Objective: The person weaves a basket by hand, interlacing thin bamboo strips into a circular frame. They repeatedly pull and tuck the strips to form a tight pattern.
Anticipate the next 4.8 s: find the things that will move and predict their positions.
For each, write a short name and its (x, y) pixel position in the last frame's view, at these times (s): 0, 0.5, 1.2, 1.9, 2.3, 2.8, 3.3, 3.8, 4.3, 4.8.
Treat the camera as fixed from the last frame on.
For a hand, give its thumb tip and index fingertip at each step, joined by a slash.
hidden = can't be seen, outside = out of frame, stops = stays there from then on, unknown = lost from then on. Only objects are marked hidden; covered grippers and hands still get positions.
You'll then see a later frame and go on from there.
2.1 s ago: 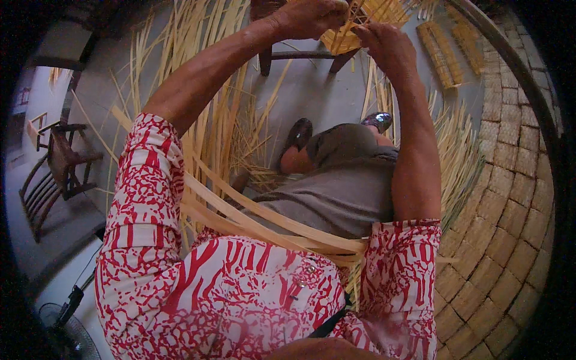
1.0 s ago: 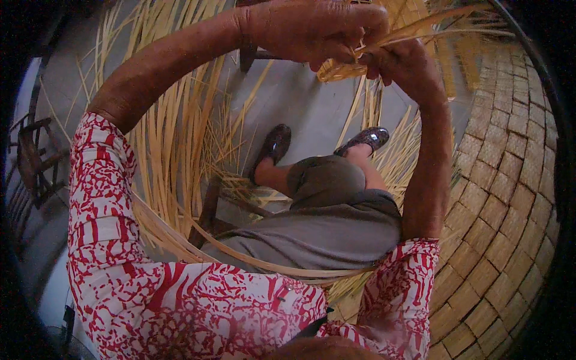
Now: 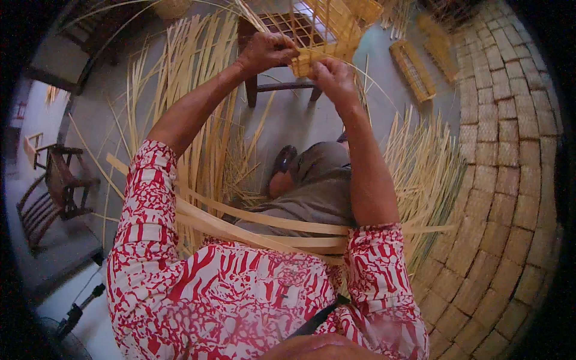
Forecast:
partly woven bamboo basket: (320, 31) (321, 32) (318, 23) (320, 30) (319, 26) (320, 18) (321, 23) (297, 26) (289, 47) (280, 68)
long flat bamboo weaving strip: (371, 79) (386, 86) (372, 124) (382, 106) (390, 82) (403, 59) (413, 67) (375, 50) (371, 56) (376, 81)
left hand: (297, 52)/(297, 49) (295, 62)/(294, 58) (300, 54)/(301, 48) (307, 52)/(305, 45) (304, 44)/(304, 41) (308, 39)/(305, 38) (307, 36)/(302, 38) (272, 43)/(273, 44) (260, 63)/(258, 63) (248, 84)/(248, 84)
right hand: (319, 62)/(318, 61) (365, 46)/(358, 46) (325, 42)/(321, 41) (383, 37)/(378, 33) (389, 29)/(393, 19) (421, 52)/(405, 42) (437, 87)/(421, 69) (393, 63)/(375, 52) (357, 52)/(347, 50) (330, 80)/(329, 75)

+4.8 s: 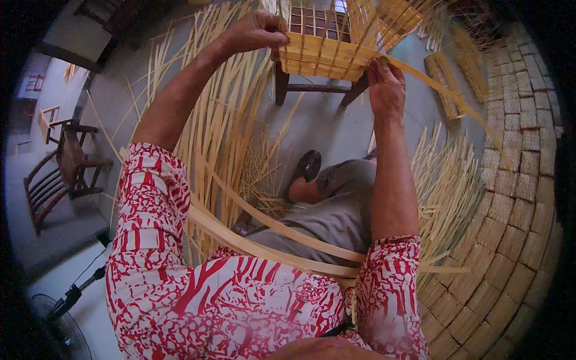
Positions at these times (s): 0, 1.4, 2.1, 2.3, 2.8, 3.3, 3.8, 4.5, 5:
partly woven bamboo basket: (328, 31) (343, 18) (338, 16) (338, 13) (334, 16) (327, 21) (322, 55) (328, 43) (330, 22)
long flat bamboo weaving strip: (436, 85) (426, 94) (427, 92) (428, 84) (425, 75) (421, 111) (416, 110) (408, 91) (423, 60)
left hand: (286, 41)/(285, 41) (347, 45)/(348, 26) (337, 31)/(331, 26) (342, 33)/(333, 26) (333, 39)/(333, 35) (317, 50)/(318, 48) (308, 98)/(312, 95) (311, 76)/(310, 67) (299, 56)/(292, 52)
right hand: (384, 61)/(383, 55) (359, 56)/(359, 50) (346, 47)/(344, 40) (354, 46)/(349, 38) (349, 47)/(343, 41) (336, 56)/(349, 57) (321, 95)/(335, 91) (326, 73)/(339, 70) (353, 50)/(350, 46)

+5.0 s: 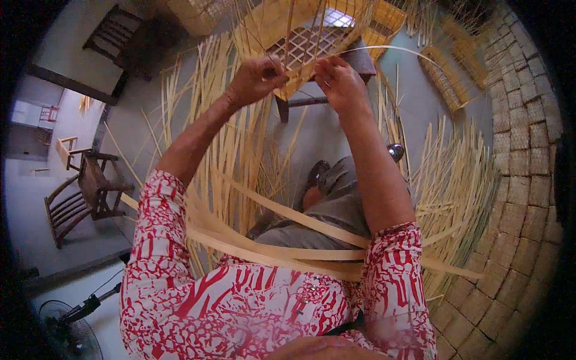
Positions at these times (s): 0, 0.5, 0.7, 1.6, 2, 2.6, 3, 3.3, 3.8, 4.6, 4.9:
partly woven bamboo basket: (306, 40) (290, 26) (287, 25) (292, 25) (298, 26) (291, 34) (288, 35) (289, 38) (288, 36) (289, 40) (298, 40)
long flat bamboo weaving strip: (400, 49) (353, 98) (381, 164) (375, 93) (420, 48) (415, 41) (407, 57) (406, 48) (417, 69) (408, 76) (395, 71)
left hand: (286, 79)/(279, 77) (285, 72)/(279, 69) (284, 71)/(278, 68) (274, 62)/(269, 59) (267, 60)/(266, 57) (263, 62)/(259, 61) (254, 65)/(249, 63) (245, 58)/(245, 54) (235, 67)/(217, 50) (232, 65)/(212, 53) (241, 59)/(234, 49)
right hand: (335, 61)/(332, 59) (307, 43)/(296, 39) (290, 49)/(286, 51) (357, 33)/(333, 33) (362, 41)/(352, 38) (343, 40)/(333, 39) (308, 52)/(306, 50) (350, 28)/(343, 29) (337, 36)/(330, 36) (332, 49)/(326, 51) (330, 52)/(326, 54)

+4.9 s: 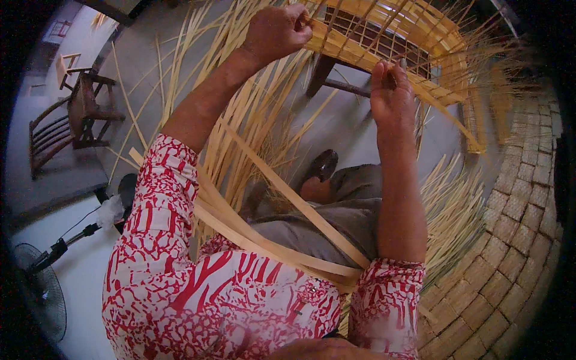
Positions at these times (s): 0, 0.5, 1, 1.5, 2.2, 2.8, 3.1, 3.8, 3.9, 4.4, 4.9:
partly woven bamboo basket: (383, 40) (382, 43) (387, 44) (397, 35) (401, 31) (411, 32) (407, 25) (411, 21) (410, 21) (402, 19) (390, 15)
long flat bamboo weaving strip: (443, 110) (454, 121) (452, 131) (433, 123) (411, 163) (461, 140) (467, 123) (403, 194) (409, 172) (477, 130) (458, 128)
left hand: (313, 29)/(309, 16) (306, 22)/(300, 19) (318, 46)/(320, 32) (376, 51)/(375, 48) (383, 46)/(380, 42) (375, 57)/(387, 50) (403, 57)/(411, 52) (412, 53)/(410, 46) (414, 53)/(412, 46) (389, 37)/(394, 36) (402, 58)/(408, 52)
right hand: (401, 66)/(396, 66) (399, 63)/(394, 63) (403, 69)/(398, 70) (415, 81)/(413, 79) (418, 70)/(409, 63) (416, 90)/(418, 85) (443, 98)/(445, 89) (430, 52)/(428, 45) (440, 61)/(435, 53) (433, 70)/(428, 68) (434, 84)/(435, 81)

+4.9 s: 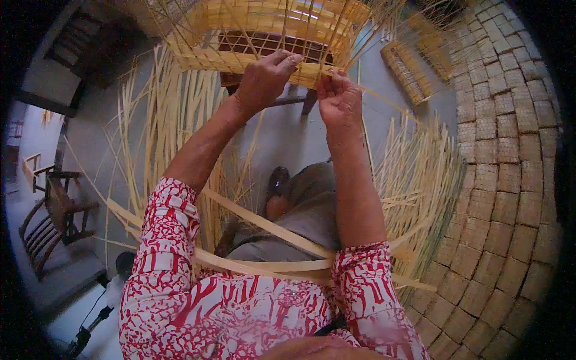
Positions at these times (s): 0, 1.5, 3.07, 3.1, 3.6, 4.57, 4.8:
partly woven bamboo basket: (268, 38) (273, 29) (299, 59) (299, 61) (297, 67) (296, 95) (295, 94)
long flat bamboo weaving strip: (383, 98) (389, 149) (404, 124) (406, 130) (401, 141) (389, 139) (391, 139)
left hand: (295, 68)/(298, 60) (308, 63)/(304, 60) (280, 54)/(274, 53) (277, 53)/(270, 55) (263, 50)/(259, 42) (311, 73)/(305, 72) (305, 77)/(300, 78)
right hand: (338, 73)/(337, 69) (358, 53)/(379, 35) (339, 75)/(340, 70) (336, 78)/(336, 73) (329, 83)/(329, 80) (315, 84)/(318, 80) (315, 86)/(317, 85)

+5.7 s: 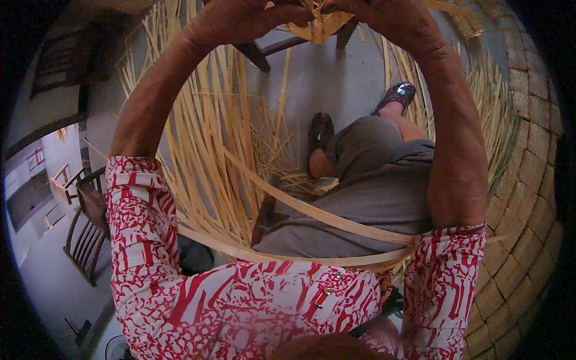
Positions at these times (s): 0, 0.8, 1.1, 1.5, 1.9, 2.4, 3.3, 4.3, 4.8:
partly woven bamboo basket: (320, 16) outside outside outside outside outside outside outside outside
long flat bamboo weaving strip: (445, 7) outside outside (394, 90) (392, 62) (403, 16) outside outside outside
left hand: (312, 14)/outside (276, 6)/(271, 5) (269, 7)/(269, 6) (275, 4)/(273, 2) outside outside outside outside (218, 2)/outside
right hand: (332, 1)/(349, 1) outside outside outside outside outside unknown

